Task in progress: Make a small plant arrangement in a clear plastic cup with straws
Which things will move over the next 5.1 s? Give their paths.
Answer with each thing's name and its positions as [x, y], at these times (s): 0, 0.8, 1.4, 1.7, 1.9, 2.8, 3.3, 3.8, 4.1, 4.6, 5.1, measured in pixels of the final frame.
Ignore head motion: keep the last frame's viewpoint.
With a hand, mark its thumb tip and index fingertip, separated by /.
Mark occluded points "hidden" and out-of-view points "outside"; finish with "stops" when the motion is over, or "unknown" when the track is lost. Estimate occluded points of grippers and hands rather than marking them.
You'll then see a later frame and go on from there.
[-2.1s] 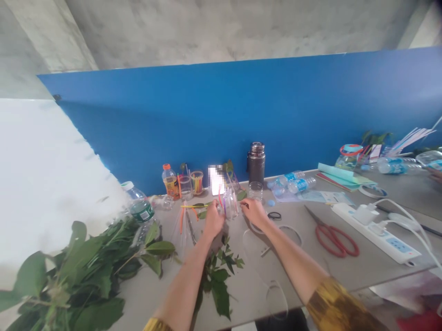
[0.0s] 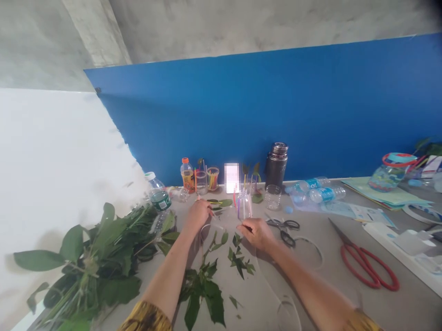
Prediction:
small dark green leaf sprig: [216, 211] [240, 213] [250, 177] [249, 179] [248, 179] [247, 183] [247, 182] [247, 184] stops
left hand: [208, 209]/[212, 213] [230, 208]/[226, 212] [224, 173]/[224, 177] [223, 173]/[223, 178] [223, 174]/[223, 178] [223, 174]/[222, 178] [223, 174]/[223, 179] [225, 180]/[224, 179] [224, 180]/[224, 179] [224, 180]/[224, 179] [222, 172]/[222, 181]
right hand: [239, 226]/[249, 237] [248, 206]/[243, 208] [254, 178]/[259, 186] [253, 181]/[256, 188] [252, 181]/[255, 188] [251, 185]/[257, 191] [252, 185]/[257, 190] [250, 186]/[254, 191] [250, 189]/[254, 193] [249, 186]/[254, 191] [254, 182]/[260, 193]

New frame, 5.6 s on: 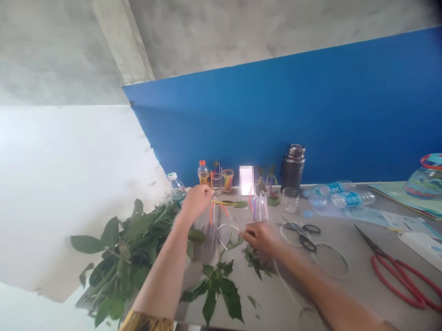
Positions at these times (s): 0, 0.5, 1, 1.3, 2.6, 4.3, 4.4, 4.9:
long leafy branch: hidden [167, 216] [160, 213] [146, 204] [87, 140] [185, 181] [190, 184] [191, 174]
left hand: [213, 192]/[212, 199] [169, 213]/[166, 210] [157, 197]/[154, 201] [136, 180]/[134, 182] [76, 86]/[83, 88] [164, 141]/[161, 147] [166, 141]/[164, 147] [177, 139]/[177, 146]
right hand: [241, 232]/[251, 242] [241, 240]/[249, 248] [242, 240]/[249, 248] [243, 240]/[251, 249] [241, 236]/[250, 247] [232, 254]/[223, 249] [231, 249]/[221, 241] [230, 231]/[222, 244]

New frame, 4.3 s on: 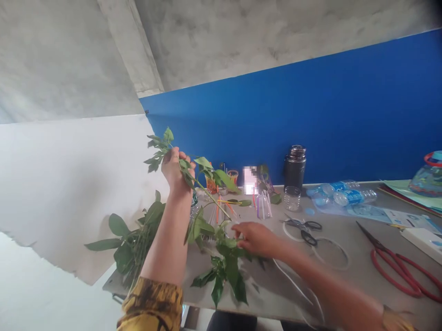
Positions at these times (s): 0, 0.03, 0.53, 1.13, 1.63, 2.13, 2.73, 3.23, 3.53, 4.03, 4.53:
long leafy branch: [195, 179] [199, 182] [200, 173] [195, 170] [218, 211] [210, 217] stops
light green three-leaf sprig: hidden hidden hidden hidden hidden hidden [251, 191] [263, 199] [260, 198] [291, 184] [279, 170]
left hand: [178, 145]/[175, 150] [179, 145]/[178, 150] [188, 143]/[188, 149] [188, 137]/[193, 147] [214, 192]/[214, 197] [245, 217]/[250, 223] [242, 205]/[239, 207] [260, 218]/[257, 219] [261, 219]/[261, 219] [249, 213]/[248, 207] [261, 207]/[246, 192]
right hand: [238, 245]/[229, 241] [236, 241]/[227, 234] [235, 223]/[228, 235] [233, 229]/[235, 240] [242, 224]/[245, 237] [247, 224]/[248, 235] [250, 223]/[251, 223] [257, 212]/[257, 217] [259, 212]/[260, 218] [282, 193]/[281, 198] [277, 182]/[275, 183]

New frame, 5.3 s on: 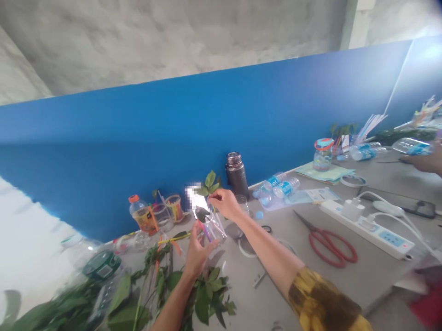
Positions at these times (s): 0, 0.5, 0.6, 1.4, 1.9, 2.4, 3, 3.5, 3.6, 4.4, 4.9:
light green three-leaf sprig: [209, 186] [208, 185] [207, 185] [209, 204] [209, 203] [203, 205] [201, 201] [204, 203] [205, 214] stops
left hand: [216, 238]/[200, 221] [215, 239]/[200, 222] [215, 239]/[201, 221] [215, 240]/[201, 223] [215, 240]/[200, 222] [212, 239]/[198, 223] [215, 240]/[199, 222] [213, 240]/[199, 223] [213, 240]/[198, 223] [172, 229]/[174, 227] [93, 229]/[100, 246]
right hand: [209, 201]/[209, 202] [207, 200]/[208, 202] [207, 202]/[207, 204] [211, 209]/[211, 211] [212, 197]/[212, 200] [191, 199]/[204, 200] [200, 197]/[207, 199] [209, 202]/[214, 205] [211, 200]/[214, 203] [227, 230]/[233, 240] [220, 251]/[234, 259]

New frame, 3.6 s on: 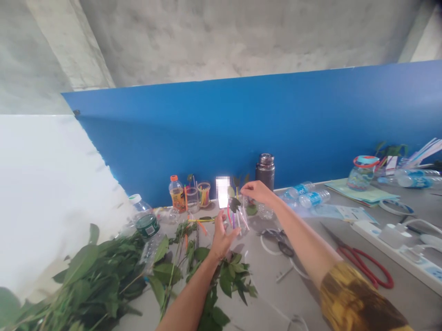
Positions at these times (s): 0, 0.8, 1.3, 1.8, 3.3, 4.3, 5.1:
long leafy branch: [176, 252] [176, 252] [176, 252] [179, 263] [199, 222] [215, 244] [188, 173]
left hand: [237, 228]/[225, 210] [209, 207]/[208, 207] [168, 189]/[171, 203] [174, 274]/[170, 277] [223, 234]/[219, 236] unknown
right hand: [241, 191]/[243, 195] [253, 221]/[257, 232] [244, 238]/[257, 249] [242, 240]/[254, 251] [231, 255]/[226, 256] [247, 247]/[245, 255] [266, 212]/[268, 221]

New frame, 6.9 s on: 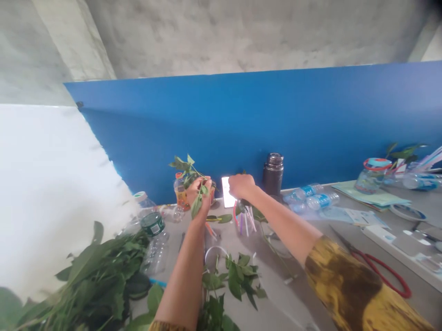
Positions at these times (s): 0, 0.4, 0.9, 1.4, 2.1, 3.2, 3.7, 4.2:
long leafy branch: [192, 180] [219, 173] [268, 172] [280, 190] [271, 191] stops
light green three-leaf sprig: [242, 190] [252, 177] [278, 177] [278, 177] [271, 178] [248, 182] [262, 174] [293, 176]
left hand: [211, 180]/[211, 179] [229, 177]/[226, 173] [247, 191]/[243, 190] [244, 197]/[244, 200] [223, 200]/[217, 199] [254, 203]/[250, 215] [256, 209]/[253, 212] [242, 197]/[240, 198]
right hand: [231, 192]/[231, 187] [253, 170]/[255, 177] [275, 172]/[276, 182] [275, 173]/[277, 182] [268, 175]/[271, 184] [250, 200]/[247, 199] [251, 194]/[249, 196] [266, 187]/[264, 194]

